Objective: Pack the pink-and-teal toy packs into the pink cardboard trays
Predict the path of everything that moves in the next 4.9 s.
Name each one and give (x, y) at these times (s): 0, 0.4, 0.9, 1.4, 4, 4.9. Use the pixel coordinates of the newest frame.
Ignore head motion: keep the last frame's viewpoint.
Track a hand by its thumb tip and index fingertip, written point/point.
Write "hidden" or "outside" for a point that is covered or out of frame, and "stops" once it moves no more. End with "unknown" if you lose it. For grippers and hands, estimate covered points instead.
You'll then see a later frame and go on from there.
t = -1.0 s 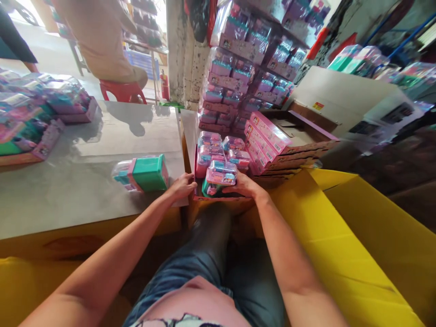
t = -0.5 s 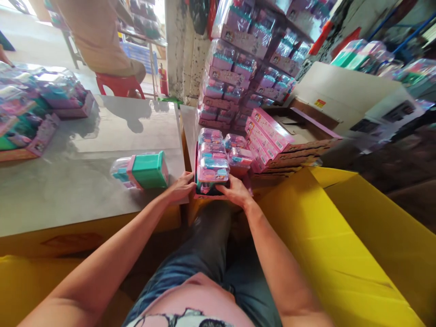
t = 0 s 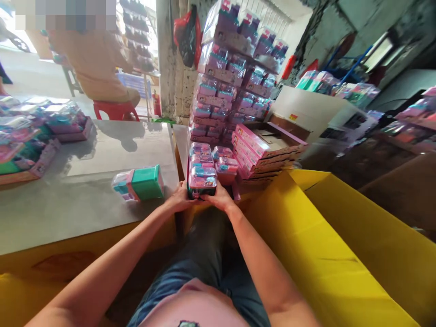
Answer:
green toy pack with clear pink lid: (138, 183) (142, 185) (150, 189) (234, 203) (245, 174) (236, 180)
left hand: (202, 202)/(194, 182) (129, 199)/(132, 165) (135, 200)/(142, 174) (219, 193)/(231, 166) (247, 178)/(250, 157) (230, 186)/(234, 167)
right hand: (200, 197)/(208, 179) (224, 206)/(227, 197) (214, 201)/(203, 197) (244, 224)/(237, 194) (232, 189)/(233, 188) (236, 180)/(241, 167)

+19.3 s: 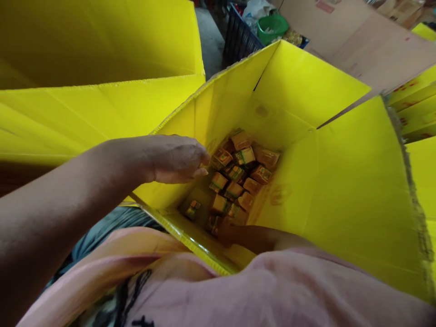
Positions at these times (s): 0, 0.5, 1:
pink toy pack with teal rim: hidden (218, 169) (235, 140)

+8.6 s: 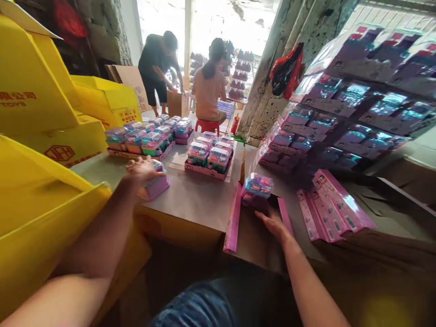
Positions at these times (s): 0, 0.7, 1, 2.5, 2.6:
pink cardboard tray: (258, 227) (258, 227) (258, 227) (248, 231) (247, 231)
pink toy pack with teal rim: (151, 179) (303, 276) (332, 254) hidden (275, 195)
left hand: (164, 172)/(147, 160) (284, 239)/(326, 233) (293, 213)/(295, 214) unknown

